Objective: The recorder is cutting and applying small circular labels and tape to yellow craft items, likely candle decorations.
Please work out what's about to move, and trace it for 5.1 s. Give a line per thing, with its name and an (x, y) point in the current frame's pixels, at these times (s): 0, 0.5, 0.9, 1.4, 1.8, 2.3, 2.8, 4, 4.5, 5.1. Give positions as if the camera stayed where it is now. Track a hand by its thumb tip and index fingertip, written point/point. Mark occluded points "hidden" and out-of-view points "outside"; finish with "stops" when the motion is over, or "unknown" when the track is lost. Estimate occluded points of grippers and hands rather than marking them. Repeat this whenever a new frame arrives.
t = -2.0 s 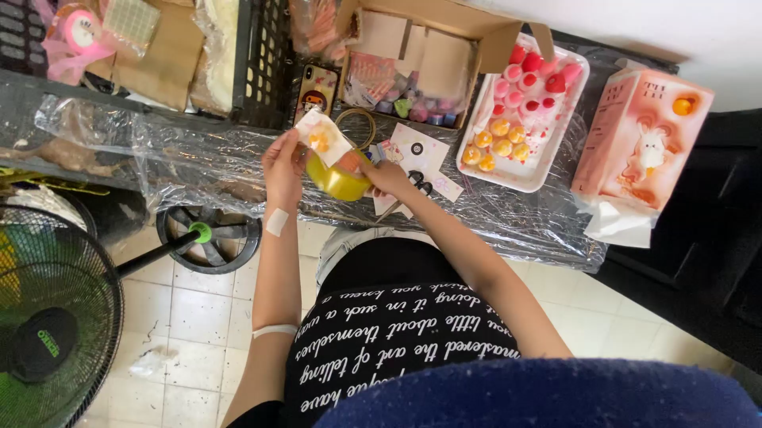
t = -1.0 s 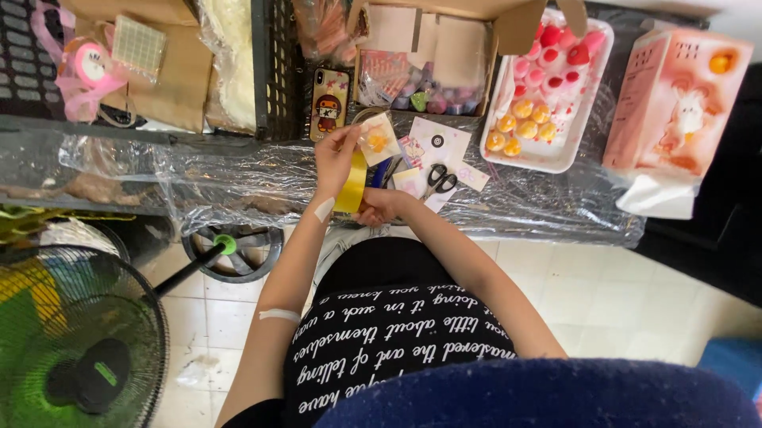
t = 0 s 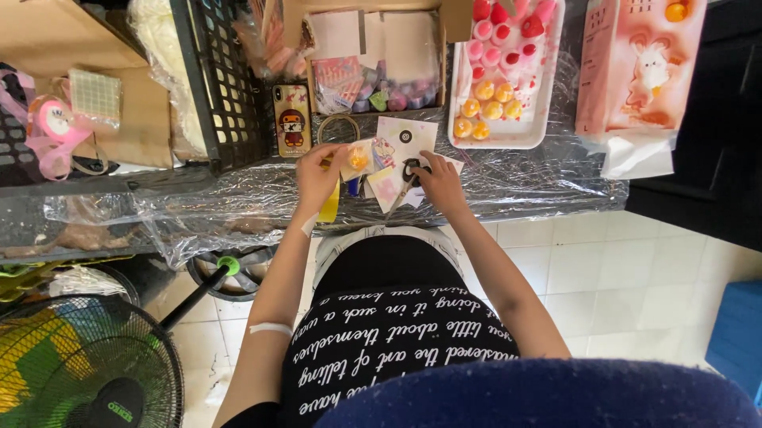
small clear bag with yellow craft item: (357, 159) (354, 163) (352, 164) (359, 168) (355, 165) (352, 163) (351, 166) (336, 166) (322, 162) (316, 159)
black-handled scissors: (406, 183) (427, 169) (445, 160) (456, 161) (456, 161) (447, 165) (467, 159) stops
round black label sticker: (406, 136) (406, 136) (406, 136) (406, 136) (406, 136) (406, 136) (406, 136) (395, 151) (401, 148) (434, 140)
small square pastel card: (451, 165) (451, 165) (451, 165) (451, 165) (415, 148) (435, 155) (426, 156) (440, 155) (440, 155) (424, 152)
small square pastel card: (386, 187) (386, 187) (386, 187) (387, 178) (402, 180) stops
colorful cartoon sticker card: (383, 151) (383, 151) (383, 151) (383, 151) (383, 151) (383, 151) (383, 151) (381, 151) (385, 151) (392, 133)
left hand: (343, 149)/(345, 144) (345, 154)/(345, 151) (343, 155)/(344, 151) (352, 158)/(353, 154) (347, 157)/(348, 153) (342, 155)/(343, 152) (344, 156)/(345, 155) (323, 161)/(325, 155) (302, 157)/(300, 153) (298, 155)/(295, 152)
right hand: (424, 181)/(413, 167) (442, 177)/(443, 162) (461, 168)/(463, 153) (394, 178)/(388, 159) (420, 151)/(419, 137) (452, 175)/(451, 165) (420, 161)/(420, 150) (395, 160)/(402, 144) (392, 169)/(403, 141) (418, 145)/(428, 136)

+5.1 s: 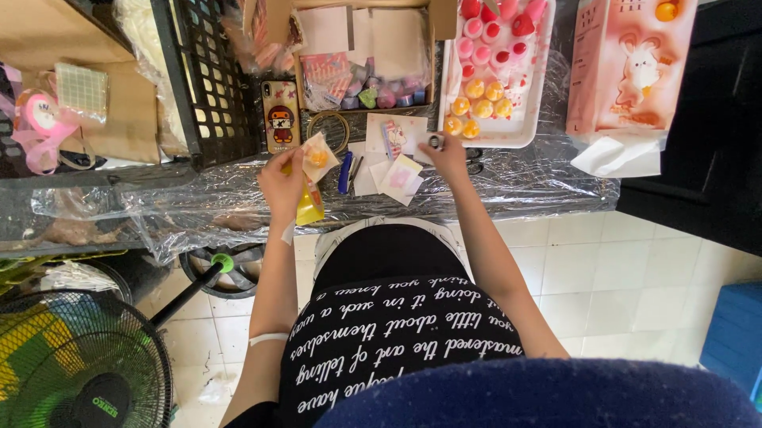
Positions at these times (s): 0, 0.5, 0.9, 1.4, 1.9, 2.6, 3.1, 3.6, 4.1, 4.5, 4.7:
yellow packing tape roll: (308, 202) (308, 202) (308, 202) (304, 182) (299, 180) stops
small clear bag with yellow craft item: (317, 157) (322, 155) (328, 151) (345, 151) (359, 151) (380, 155) (375, 146) (371, 151) (388, 168) (389, 171) (399, 175)
round black label sticker: (435, 141) (457, 143) (444, 143) (408, 163) (435, 149) (427, 148) (412, 136) hidden hidden hidden hidden
small square pastel card: (425, 153) (436, 149) (420, 155) (397, 164) (401, 164) (408, 150) (406, 149) (413, 145) stops
small square pastel card: (401, 180) (384, 177) (384, 177) (384, 177) hidden hidden hidden hidden hidden hidden hidden
left hand: (298, 152)/(296, 148) (310, 142)/(306, 140) (316, 137)/(313, 135) (329, 141)/(330, 138) (343, 141)/(346, 137) (363, 144)/(367, 140) (353, 140)/(358, 138) (350, 143)/(356, 141) (381, 152)/(383, 151) (385, 156)/(386, 153) (394, 159)/(397, 157)
right hand: (419, 146)/(430, 137) (442, 143)/(446, 137) (437, 142)/(436, 144) (399, 162)/(400, 157) (425, 151)/(426, 147) (415, 151)/(417, 146) (411, 169)/(393, 130) (412, 143)/(412, 136) stops

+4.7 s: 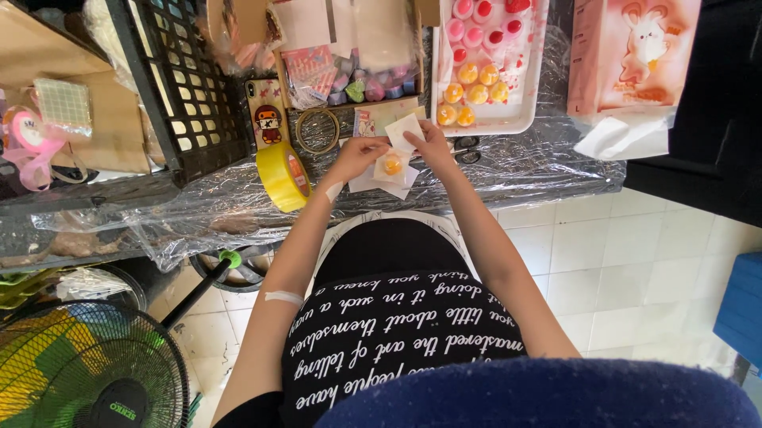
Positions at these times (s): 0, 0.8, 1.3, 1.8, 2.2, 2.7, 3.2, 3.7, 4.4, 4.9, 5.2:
small clear bag with yellow craft item: (392, 165) (386, 159) (385, 160) (380, 164) (384, 167) (366, 144) (364, 137) (369, 144) (376, 152) stops
black-handled scissors: (462, 150) (459, 146) (461, 149) (439, 139) (444, 143) stops
small square pastel card: (404, 133) (392, 134) (389, 134) (385, 136) (391, 139) (406, 137) (411, 119) hidden hidden hidden hidden
left hand: (386, 149)/(389, 146) (379, 143)/(377, 142) (378, 142)/(374, 142) (372, 146)/(373, 147) (374, 150)/(379, 150) (353, 138)/(355, 135) (356, 141)/(356, 132) (369, 162)/(377, 150) (385, 139)/(384, 127) (375, 132)/(371, 132) (373, 137)/(373, 135)
right hand: (406, 133)/(407, 125) (443, 148)/(440, 140) (444, 161)/(441, 152) (414, 148)/(415, 140) (401, 135)/(397, 128) (400, 146)/(406, 123) (394, 145)/(396, 141) (386, 139)/(384, 140) (390, 141)/(389, 141) stops

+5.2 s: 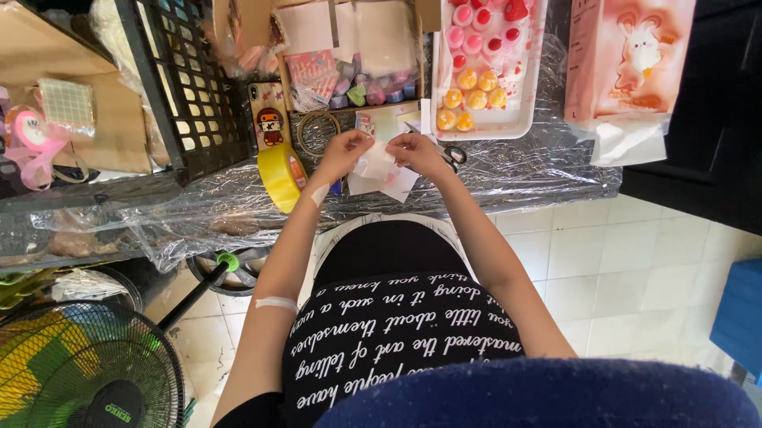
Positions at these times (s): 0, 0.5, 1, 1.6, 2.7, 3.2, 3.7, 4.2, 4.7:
yellow packing tape roll: (282, 178) (282, 178) (290, 189) (291, 179) (291, 179) (291, 179) (291, 179) (292, 172) (311, 204)
small clear bag with yellow craft item: (376, 160) (364, 165) (267, 152) (391, 158) stops
left hand: (372, 144)/(371, 142) (361, 151)/(359, 146) (250, 153)/(252, 146) (390, 142)/(383, 143) (389, 147)/(385, 143) (380, 143)/(378, 136) (371, 145)/(367, 129) (313, 178)/(269, 161) (307, 198)/(299, 183)
right hand: (389, 149)/(388, 149) (386, 152)/(379, 142) (310, 188)/(305, 174) (439, 165)/(445, 143) (405, 153)/(407, 144) (409, 143)/(411, 145) (420, 144)/(420, 146) (421, 145)/(424, 148) (386, 154)/(389, 152)

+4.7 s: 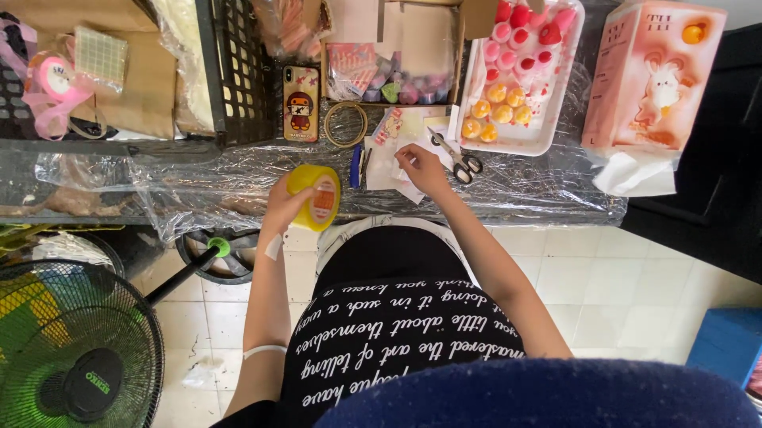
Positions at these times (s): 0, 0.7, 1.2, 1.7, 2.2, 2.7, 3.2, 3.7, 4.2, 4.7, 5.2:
yellow packing tape roll: (314, 196) (336, 160) (371, 148) (396, 159) (416, 145) (399, 158) (387, 145) (377, 142) (391, 175) (385, 180) (372, 153)
left hand: (313, 189)/(306, 174) (311, 166)/(318, 157) (344, 150)/(374, 145) (369, 155)/(397, 156) (388, 171)/(363, 154) (401, 188)/(387, 145) (401, 185)/(386, 143) (396, 183)/(380, 144) (387, 204)/(380, 161) (367, 204)/(375, 163) (381, 195)/(370, 153)
right hand: (397, 157)/(400, 156) (371, 173)/(368, 142) (400, 157)/(399, 124) (395, 177)/(411, 135) (466, 149)/(454, 131) (447, 138)/(441, 132) (432, 160)/(427, 140) (416, 168)/(416, 153) (417, 185)/(420, 160) (388, 203)/(410, 176) (409, 182)/(423, 146)

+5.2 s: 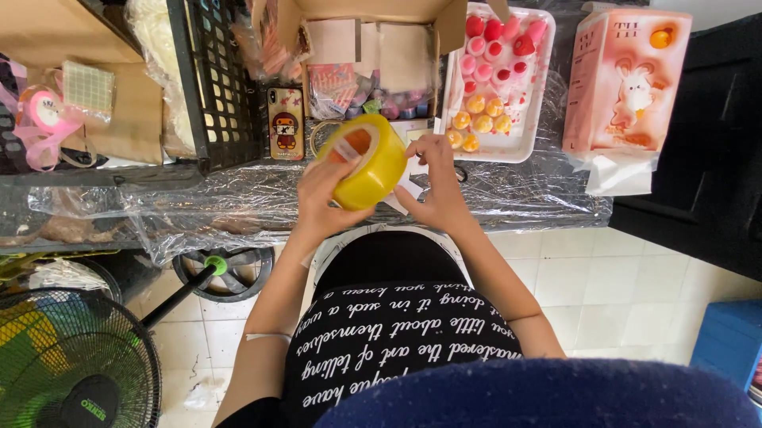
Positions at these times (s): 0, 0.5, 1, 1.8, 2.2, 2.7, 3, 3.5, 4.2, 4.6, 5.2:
yellow packing tape roll: (362, 162) (354, 154) (359, 158) (363, 173) (357, 172) (363, 171) (370, 192) (368, 191) stops
left hand: (372, 202)/(358, 161) (380, 195)/(359, 170) (388, 196)/(374, 175) (353, 173)/(338, 137) (368, 204)/(367, 196) (383, 209)/(381, 213) (346, 165)/(295, 134) (359, 182)/(355, 148) stops
right hand: (398, 188)/(410, 152) (391, 181)/(403, 145) (382, 178)/(406, 146) (386, 200)/(396, 170) (385, 181)/(400, 150) (392, 180)/(410, 154) (396, 192)/(402, 165) (376, 187)/(398, 172) (374, 189)/(390, 172) stops

